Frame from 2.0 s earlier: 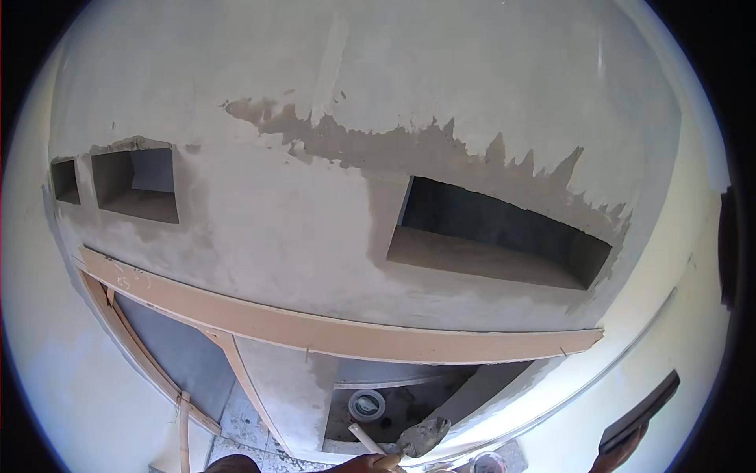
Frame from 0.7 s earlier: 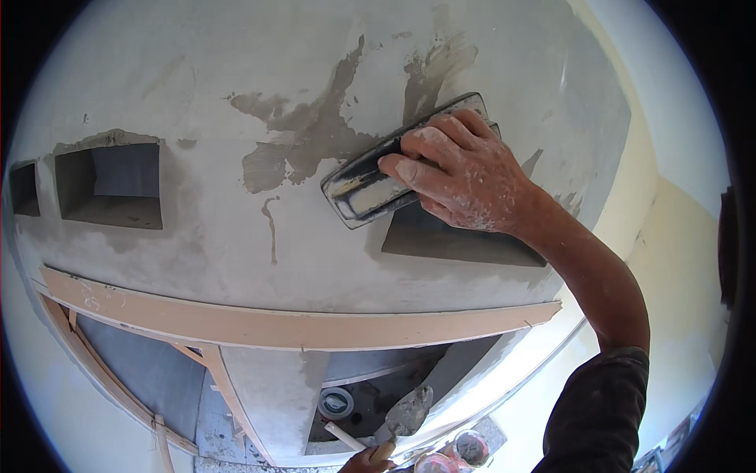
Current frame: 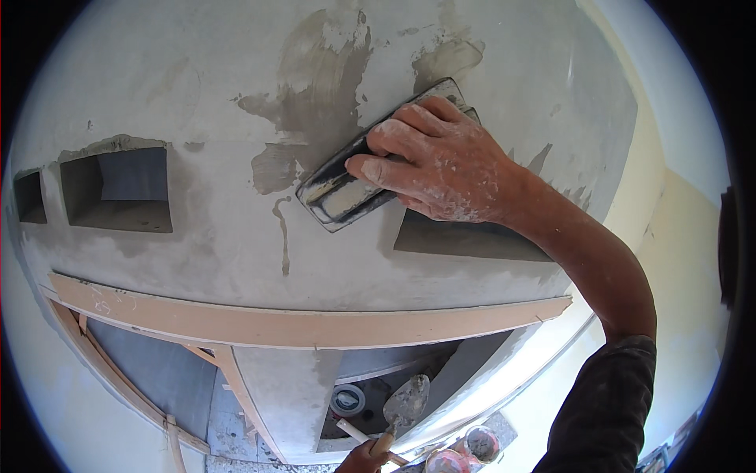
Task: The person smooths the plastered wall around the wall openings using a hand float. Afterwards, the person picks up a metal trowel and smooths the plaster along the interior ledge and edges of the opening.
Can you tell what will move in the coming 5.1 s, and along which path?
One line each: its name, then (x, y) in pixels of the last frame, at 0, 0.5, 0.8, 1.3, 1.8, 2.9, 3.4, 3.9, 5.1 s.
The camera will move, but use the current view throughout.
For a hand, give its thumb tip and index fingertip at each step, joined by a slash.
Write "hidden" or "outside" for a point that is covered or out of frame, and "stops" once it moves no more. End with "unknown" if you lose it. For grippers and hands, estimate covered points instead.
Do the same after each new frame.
black rectangular hand float: (387, 154) (468, 81) (416, 136) (457, 134) (527, 65) (402, 128) (511, 135) (427, 87) (401, 134)
pointed metal trowel with wooden handle: (403, 409) (412, 409) (418, 406) (414, 402) (414, 401) (418, 404) (412, 400) (424, 402) (425, 404)
left hand: (394, 450)/(388, 437) (398, 452)/(388, 445) (405, 448)/(399, 439) (406, 449)/(396, 443) (407, 448)/(399, 445) (410, 451)/(401, 447) (401, 445)/(397, 441) (412, 447)/(405, 434) (415, 452)/(408, 448)
right hand: (393, 178)/(366, 162) (492, 98)/(475, 53) (422, 144)/(395, 126) (468, 147)/(452, 128) (520, 67)/(526, 34) (420, 125)/(396, 94) (522, 150)/(511, 122) (427, 111)/(404, 98) (404, 156)/(378, 148)

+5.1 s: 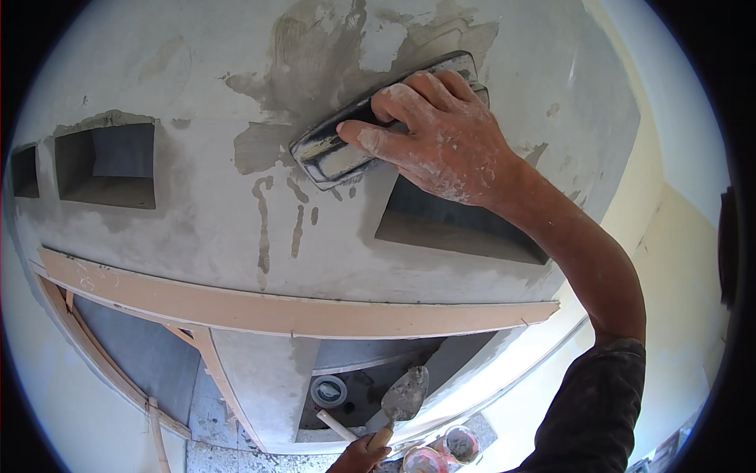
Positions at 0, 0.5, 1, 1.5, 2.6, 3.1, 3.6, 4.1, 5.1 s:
black rectangular hand float: (387, 119) (376, 33) (352, 82) (338, 138) (380, 75) (478, 123) (513, 98) (429, 139) (539, 157)
pointed metal trowel with wooden handle: (403, 400) (400, 403) (404, 401) (403, 404) (409, 400) (413, 402) (412, 398) (417, 396) (430, 393)
left hand: (390, 448)/(384, 444) (389, 450)/(382, 445) (388, 451)/(382, 444) (386, 451)/(378, 443) (393, 446)/(385, 441) (393, 449)/(386, 441) (397, 446)/(389, 440) (401, 445)/(395, 439) (413, 439)/(406, 433)
right hand: (389, 142)/(362, 132) (406, 40)/(409, 1) (373, 110)/(382, 69) (334, 155)/(337, 123) (401, 103)/(410, 75) (490, 141)/(501, 113) (517, 112)/(532, 82) (411, 153)/(425, 125) (539, 172)/(551, 153)

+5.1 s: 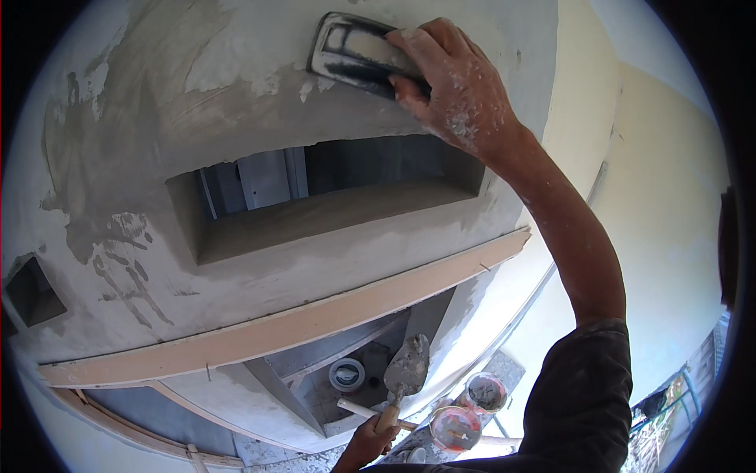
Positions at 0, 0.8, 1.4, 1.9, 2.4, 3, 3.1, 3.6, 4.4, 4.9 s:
black rectangular hand float: (384, 61) (435, 41) (423, 62) (369, 124) (485, 54) (527, 75) (490, 98) (543, 90) (524, 150) (497, 169)
pointed metal trowel with wooden handle: (405, 374) (406, 372) (414, 373) (426, 368) (416, 364) (425, 360) (428, 359) (438, 353) (436, 354) (429, 359)
left hand: (397, 429)/(392, 421) (398, 428)/(393, 420) (407, 427)/(401, 420) (414, 424)/(407, 416) (410, 417)/(405, 413) (418, 410)/(411, 406) (418, 412)/(411, 405) (431, 403)/(422, 399) (432, 403)/(425, 400) (422, 408)/(417, 406)
right hand: (398, 81)/(396, 46) (444, 61)/(453, 24) (439, 79)/(439, 42) (386, 134)/(375, 107) (490, 73)/(500, 41) (529, 88)/(539, 61) (502, 115)/(506, 84) (539, 88)/(551, 70) (527, 149)/(543, 138) (494, 172)/(519, 159)

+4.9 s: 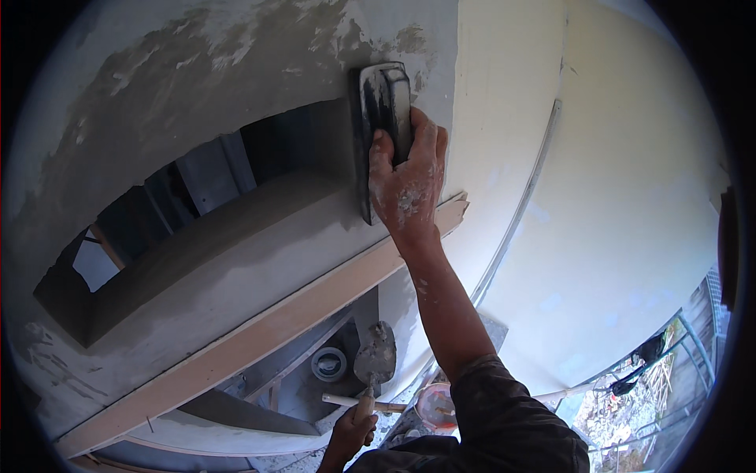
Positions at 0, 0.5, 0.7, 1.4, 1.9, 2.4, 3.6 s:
black rectangular hand float: (384, 132) (392, 151) (392, 140) (428, 151) (490, 380) (418, 433) (489, 441)
pointed metal trowel with wooden handle: (374, 361) (378, 369) (373, 370) (368, 369) (371, 410) (367, 445) (382, 420)
left hand: (375, 417)/(373, 413) (372, 427)/(371, 421) (367, 426)/(366, 420) (362, 431)/(360, 422) (358, 449)/(355, 449) (364, 469)/(359, 469) (357, 442)/(355, 437)
right hand: (380, 139)/(415, 111) (399, 139)/(428, 127) (388, 134)/(422, 119) (444, 108)/(469, 101) (494, 369)/(491, 375) (422, 422)/(424, 424) (480, 420)/(480, 421)

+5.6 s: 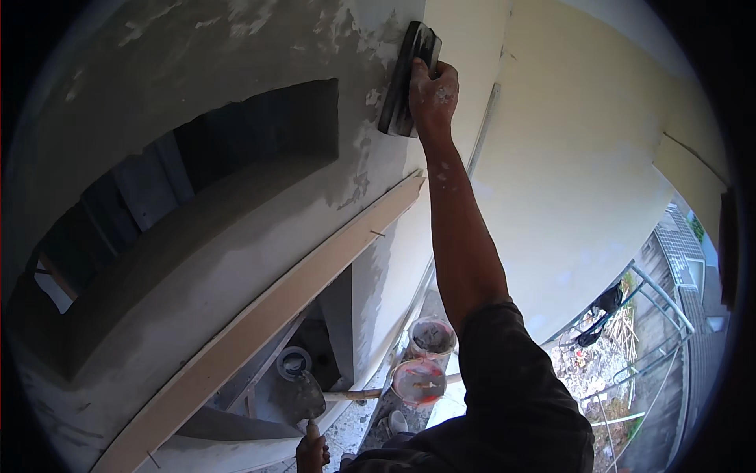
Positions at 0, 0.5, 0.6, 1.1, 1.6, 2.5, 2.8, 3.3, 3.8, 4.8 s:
black rectangular hand float: (409, 79) (373, 139) (403, 104) (370, 95) (406, 122) (371, 137) (408, 126) (415, 104) (382, 130) (369, 109)
pointed metal trowel with wooden handle: (306, 402) (305, 401) (306, 401) (308, 391) (321, 381) (333, 377) (326, 379) (326, 377) (322, 378) (317, 380)
left hand: (323, 436)/(320, 438) (320, 436)/(319, 437) (318, 438)/(318, 438) (325, 428)/(323, 430) (345, 415)/(341, 416) (358, 413)/(355, 415) (353, 416)/(351, 419) (345, 418)/(343, 419) (340, 418)/(337, 419) (332, 416)/(329, 416)
right hand: (418, 62)/(432, 68) (381, 123)/(403, 125) (409, 94)/(430, 95) (381, 116)/(389, 75) (410, 139)/(402, 111) (364, 162)/(346, 144) (410, 144)/(396, 120) (420, 126)/(411, 94) (389, 140)/(369, 116) (383, 133)/(363, 98)

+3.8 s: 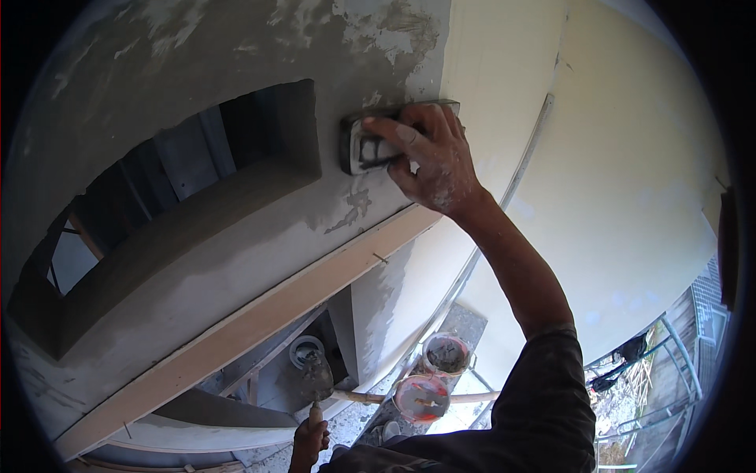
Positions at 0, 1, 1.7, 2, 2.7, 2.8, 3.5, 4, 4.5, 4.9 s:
black rectangular hand float: (396, 137) (378, 110) (432, 78) (361, 114) (433, 108) (421, 121) (385, 146) (364, 57) (359, 94) (384, 49)
left hand: (324, 423)/(322, 424) (318, 420)/(316, 418) (315, 416)/(314, 415) (314, 416)/(313, 416) (315, 414)/(313, 413) (316, 416)/(314, 415) (316, 418)/(314, 419) (316, 414)/(315, 414) (316, 414)/(314, 414) (308, 415)/(307, 417)
right hand: (407, 149)/(377, 119) (396, 141)/(367, 97) (436, 85)/(442, 36) (383, 137)/(353, 89) (439, 136)/(426, 90) (432, 144)/(422, 98) (389, 163)/(364, 124) (366, 47)/(411, 13) (359, 79)/(411, 48) outside

